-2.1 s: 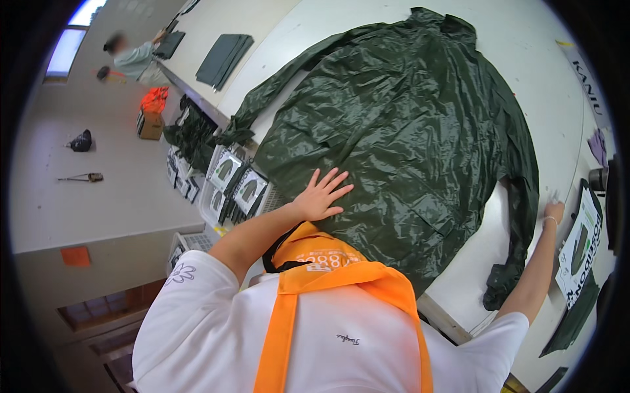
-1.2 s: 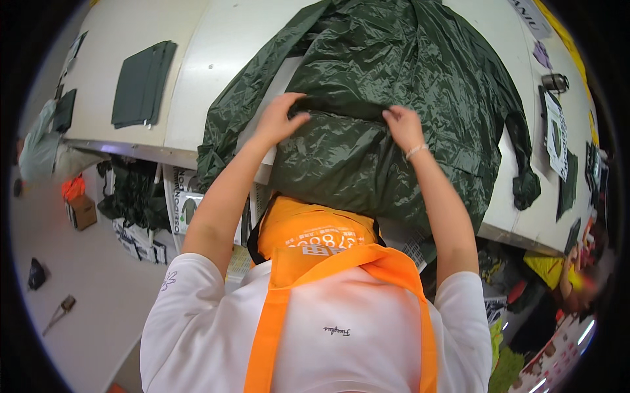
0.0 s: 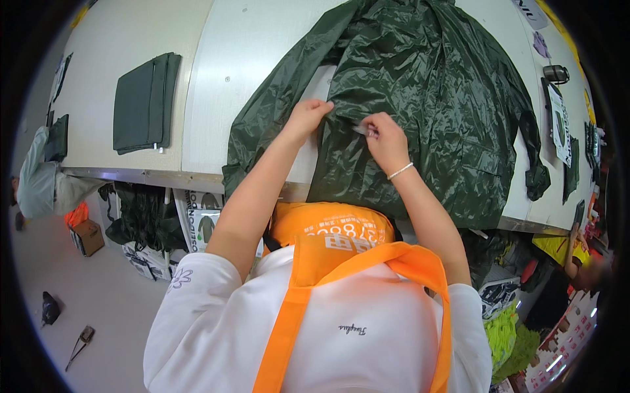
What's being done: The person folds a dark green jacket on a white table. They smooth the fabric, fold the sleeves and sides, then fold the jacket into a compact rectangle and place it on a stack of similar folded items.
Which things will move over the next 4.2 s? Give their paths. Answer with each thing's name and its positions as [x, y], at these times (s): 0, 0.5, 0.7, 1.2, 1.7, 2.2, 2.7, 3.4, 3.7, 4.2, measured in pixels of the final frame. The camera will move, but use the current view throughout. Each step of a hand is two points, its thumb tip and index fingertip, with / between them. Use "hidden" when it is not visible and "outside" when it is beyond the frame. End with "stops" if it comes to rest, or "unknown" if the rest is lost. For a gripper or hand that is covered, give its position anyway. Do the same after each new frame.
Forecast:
dark green rain jacket: [418, 98] [423, 94] [422, 97] [420, 100] [418, 101] [418, 96] [428, 102] [426, 105] [415, 120] [409, 131]
small metal thread snips: [366, 131] [352, 141] [365, 128] [357, 134] [343, 139] [349, 121] [352, 131] [364, 135] [353, 141] [329, 152]
left hand: [335, 105]/[333, 112] [330, 126]/[326, 123] [334, 137]/[328, 123] [329, 135]/[327, 131] [329, 128]/[325, 128] [330, 104]/[324, 101] [335, 103]/[336, 105] [312, 112]/[304, 96] [233, 171]/[222, 166] [246, 180]/[243, 162]
right hand: [363, 131]/[367, 122] [352, 139]/[352, 114] [361, 127]/[360, 112] [352, 137]/[359, 125] [341, 143]/[347, 138] [346, 127]/[354, 119] [346, 138]/[358, 130] [353, 134]/[363, 128] [349, 152]/[346, 152] [313, 164]/[310, 162]

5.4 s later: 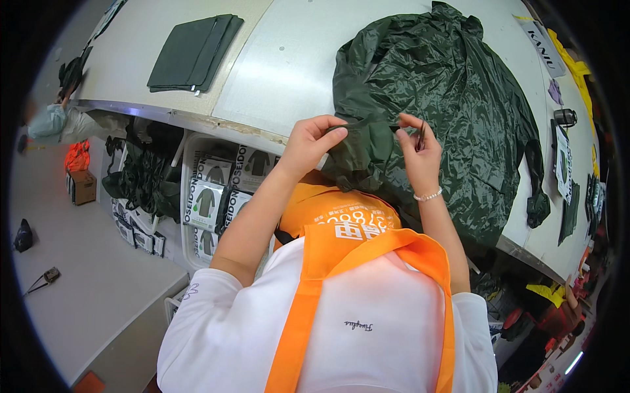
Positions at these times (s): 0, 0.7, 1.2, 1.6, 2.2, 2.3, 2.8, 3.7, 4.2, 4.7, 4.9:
dark green rain jacket: [443, 118] [444, 117] [444, 119] [443, 119] [445, 118] [445, 118] [445, 118] [442, 119] [425, 130] [428, 123] [423, 126]
small metal thread snips: [420, 138] [387, 132] [375, 132] [385, 128] [369, 128] [368, 128] hidden hidden hidden hidden hidden
left hand: [342, 132]/[348, 129] [352, 126]/[355, 127] [347, 111]/[353, 103] [349, 111]/[353, 90] [358, 115]/[363, 94] [358, 116]/[362, 95] [325, 75]/[341, 62] [384, 144]/[372, 135] [337, 79]/[335, 80] [374, 131]/[374, 134] [344, 170]/[333, 176]
right hand: [396, 133]/[399, 118] [374, 132]/[381, 123] [375, 141]/[382, 128] [380, 137]/[386, 122] [376, 138]/[380, 128] [375, 139]/[380, 128] [385, 107]/[397, 101] [417, 108]/[420, 108] [416, 115]/[425, 121] [420, 140]/[429, 144] [424, 149]/[431, 150]

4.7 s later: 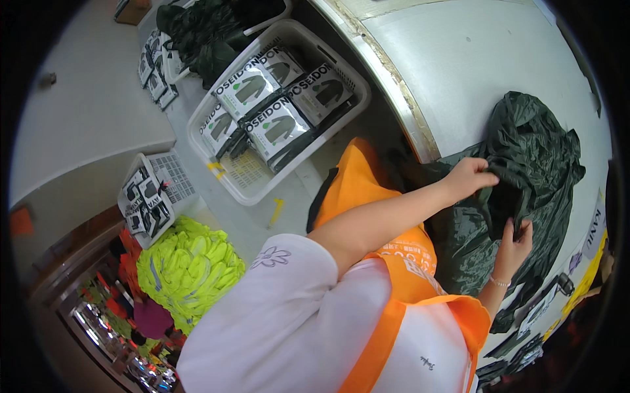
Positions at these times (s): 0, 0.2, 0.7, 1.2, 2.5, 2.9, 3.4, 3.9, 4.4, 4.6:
dark green rain jacket: [512, 206] [513, 208] [544, 231] [550, 236] [507, 206] [507, 207] [515, 228] [511, 224] stops
small metal thread snips: hidden hidden [507, 265] [498, 247] [492, 283] [497, 278] [504, 272] [511, 265] [508, 249] [508, 248]
left hand: [494, 183]/[489, 183] [460, 193]/[448, 189] [476, 192]/[487, 176] [486, 195]/[500, 198] [470, 267]/[489, 256] [470, 270]/[488, 260] [500, 256]/[509, 244] [511, 238]/[506, 233] stops
right hand: [511, 221]/[514, 230] [510, 231]/[515, 238] [506, 245]/[508, 260] [489, 235]/[504, 232] [489, 288]/[500, 281] [515, 263]/[514, 265] [515, 262]/[511, 264] [509, 268]/[514, 265] [504, 252]/[508, 252] [504, 251]/[507, 251]

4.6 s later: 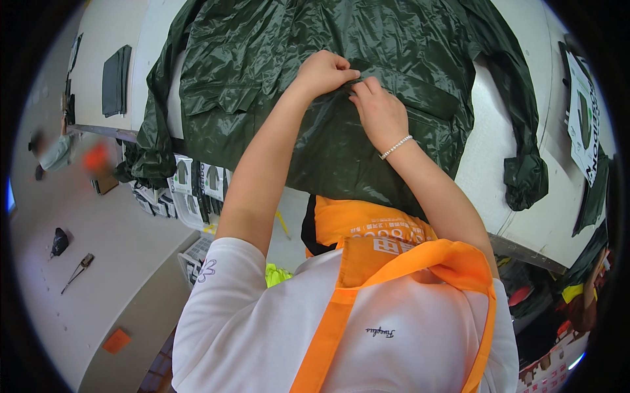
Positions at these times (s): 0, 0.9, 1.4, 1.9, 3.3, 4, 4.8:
dark green rain jacket: [320, 69] [343, 66] [339, 65] [344, 61] [344, 61] [337, 58] [348, 65]
small metal thread snips: [352, 91] [458, 146] [458, 146] [454, 148] [457, 131] [442, 130] [538, 193]
left hand: [356, 74]/[339, 80] [428, 129]/[430, 121] [426, 110]/[424, 104] [427, 119]/[425, 115] [433, 121]/[431, 114] [433, 116]/[429, 112] [396, 178]/[394, 167]
right hand: [353, 100]/[359, 95] [452, 144]/[454, 135] [453, 145]/[454, 138] [449, 146]/[450, 138] [447, 127]/[451, 121] [442, 133]/[448, 131] [529, 183]/[525, 181]

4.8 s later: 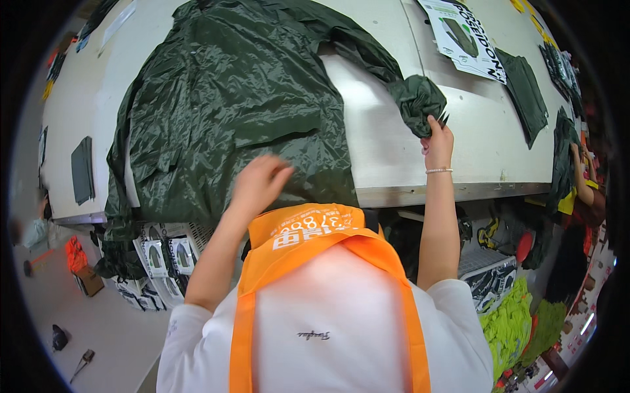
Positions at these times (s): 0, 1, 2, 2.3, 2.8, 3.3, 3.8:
dark green rain jacket: [231, 108] [221, 123] [219, 123] [217, 121] [220, 119] [210, 124] [217, 126]
small metal thread snips: [443, 120] [355, 153] [339, 133] [337, 135] [367, 115] [354, 110] [341, 146]
left hand: [288, 171]/[283, 164] [322, 135]/[329, 133] [317, 120]/[320, 117] [316, 121]/[319, 119] [220, 208]/[211, 201] [301, 158]/[295, 154] [306, 128]/[306, 131]
right hand: [427, 117]/[425, 120] [340, 150]/[348, 150] [337, 140]/[344, 130] [334, 139]/[342, 129] [341, 122]/[348, 121] [330, 118]/[335, 118] [334, 151]/[345, 136]

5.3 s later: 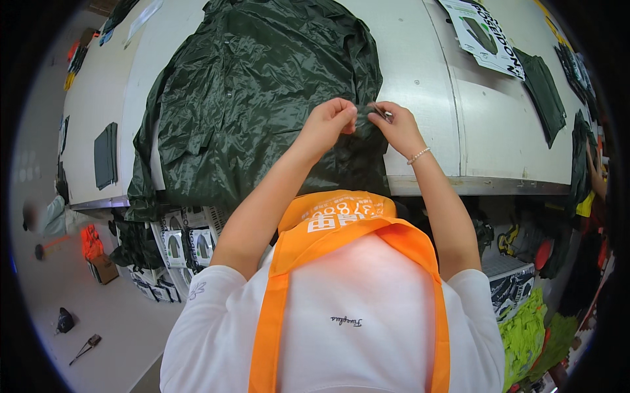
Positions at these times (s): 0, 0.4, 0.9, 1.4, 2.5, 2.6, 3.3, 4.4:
small metal thread snips: [381, 113] [359, 116] [361, 115] [391, 118] [452, 114] [450, 113] [438, 147] [450, 166]
left hand: [351, 109]/[354, 115] [341, 97]/[345, 102] [338, 112]/[337, 120] [287, 189]/[291, 162] [325, 104]/[323, 99] [327, 99]/[322, 96] [350, 123]/[343, 119] [368, 159]/[364, 155]
right hand: [368, 119]/[375, 102] [357, 124]/[364, 113] [357, 117]/[363, 113] [377, 121]/[375, 109] [432, 114]/[447, 120] [425, 116]/[441, 122] [410, 141]/[428, 146] [437, 163]/[445, 161]

